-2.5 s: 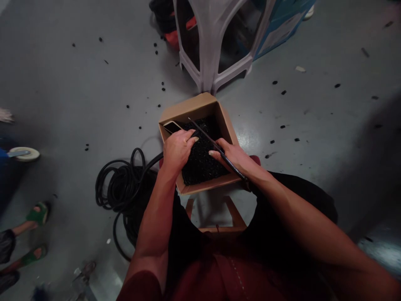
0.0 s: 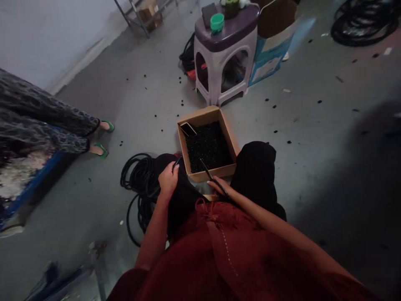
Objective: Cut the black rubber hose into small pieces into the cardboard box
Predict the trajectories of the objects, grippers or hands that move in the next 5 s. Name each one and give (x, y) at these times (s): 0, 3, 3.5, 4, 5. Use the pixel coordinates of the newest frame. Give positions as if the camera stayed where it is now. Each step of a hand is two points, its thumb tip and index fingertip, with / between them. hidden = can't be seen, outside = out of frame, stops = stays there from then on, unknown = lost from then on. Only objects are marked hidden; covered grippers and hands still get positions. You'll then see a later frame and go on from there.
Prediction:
black scissors: (211, 177) hidden (222, 176) stops
coiled black rubber hose: (142, 180) (136, 203) (140, 198) (133, 203) (146, 185)
left hand: (176, 166)/(175, 162) (213, 186)/(213, 180) (214, 191)/(209, 191) (209, 176)/(210, 168) (205, 174)/(205, 166)

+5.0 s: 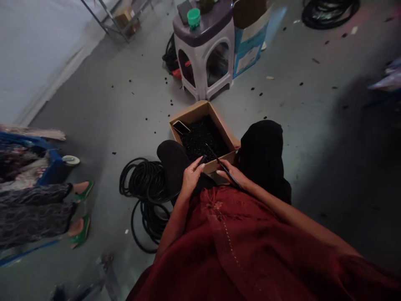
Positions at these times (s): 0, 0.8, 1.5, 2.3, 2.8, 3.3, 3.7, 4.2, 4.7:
left hand: (204, 165)/(203, 157) (205, 165)/(205, 160) (206, 166)/(206, 162) (206, 166)/(207, 163) (207, 164)/(211, 169) (206, 165)/(207, 161) (206, 165)/(206, 160) (205, 163)/(206, 160) (204, 159)/(205, 164)
right hand: (217, 173)/(217, 163) (217, 180)/(217, 169) (216, 177)/(216, 168) (218, 175)/(218, 172) (218, 175)/(218, 172) (216, 176)/(218, 169) (217, 174)/(219, 170) (217, 173)/(218, 169) (217, 170)/(217, 167)

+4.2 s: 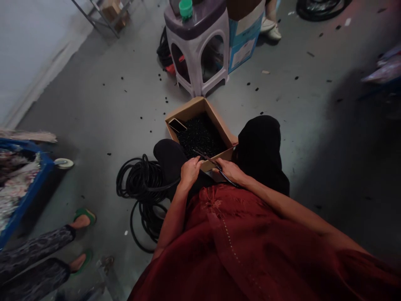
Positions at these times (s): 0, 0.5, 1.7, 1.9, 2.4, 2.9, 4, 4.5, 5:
black scissors: (213, 163) (213, 161) (217, 160) (221, 160) (221, 159) (220, 150) (215, 164) stops
coiled black rubber hose: (143, 183) (143, 183) (138, 198) (136, 199) (134, 199) (132, 198) (138, 188) stops
left hand: (202, 161)/(202, 157) (200, 157)/(202, 162) (204, 162)/(204, 158) (210, 171)/(211, 168) (218, 175)/(217, 166) (215, 171)/(214, 165) (197, 159)/(198, 153) (200, 161)/(201, 154) (202, 163)/(204, 156)
right hand: (214, 170)/(215, 166) (214, 168)/(214, 164) (214, 167)/(217, 165) (213, 169)/(215, 164) (212, 171)/(215, 165) (213, 160)/(217, 153) (213, 173)/(212, 164) stops

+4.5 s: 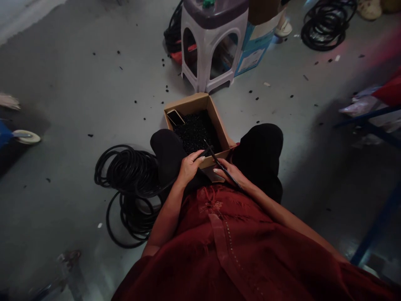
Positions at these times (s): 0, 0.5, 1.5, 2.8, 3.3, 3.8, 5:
black scissors: (217, 162) (218, 162) (216, 162) (215, 158) (213, 156) (219, 147) (214, 163)
coiled black rubber hose: (132, 177) (132, 177) (130, 175) (121, 177) (120, 177) (120, 174) (122, 180)
left hand: (203, 157)/(205, 151) (205, 159)/(207, 153) (207, 157)/(208, 163) (199, 154)/(201, 149) (199, 150)/(199, 147) (205, 159)/(204, 145) (193, 151)/(199, 150)
right hand: (214, 170)/(213, 161) (214, 169)/(213, 162) (214, 169)/(215, 166) (212, 164)/(214, 162) (211, 161)/(214, 160) (213, 152)/(214, 150) (210, 172)/(210, 161)

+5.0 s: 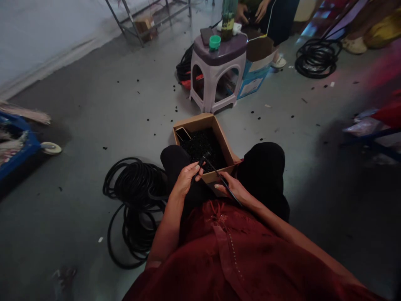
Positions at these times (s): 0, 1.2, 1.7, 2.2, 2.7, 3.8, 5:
left hand: (200, 165)/(205, 164) (205, 170)/(209, 169) (205, 170)/(208, 168) (206, 170)/(210, 170) (205, 170)/(208, 168) (205, 170)/(208, 168) (207, 173)/(208, 177)

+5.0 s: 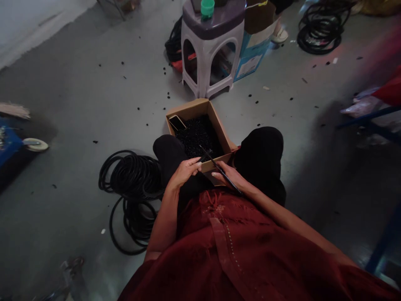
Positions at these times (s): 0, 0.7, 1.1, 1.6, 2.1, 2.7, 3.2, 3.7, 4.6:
black scissors: (217, 166) (217, 166) (217, 165) (216, 165) (218, 164) (226, 156) (226, 156) (224, 159) (215, 162)
left hand: (202, 163)/(204, 167) (204, 160)/(204, 168) (202, 161)/(203, 157) (200, 162)/(201, 157) (200, 160)/(200, 157) (208, 169)/(210, 159) (212, 174)/(209, 162) (192, 158)/(194, 154) (198, 158)/(198, 163)
right hand: (212, 174)/(212, 166) (214, 172)/(216, 170) (214, 172)/(213, 167) (214, 172)/(215, 169) (215, 169)/(215, 167) (218, 162)/(219, 157) (220, 165)/(220, 157) (218, 167)/(218, 160) (210, 172)/(211, 161)

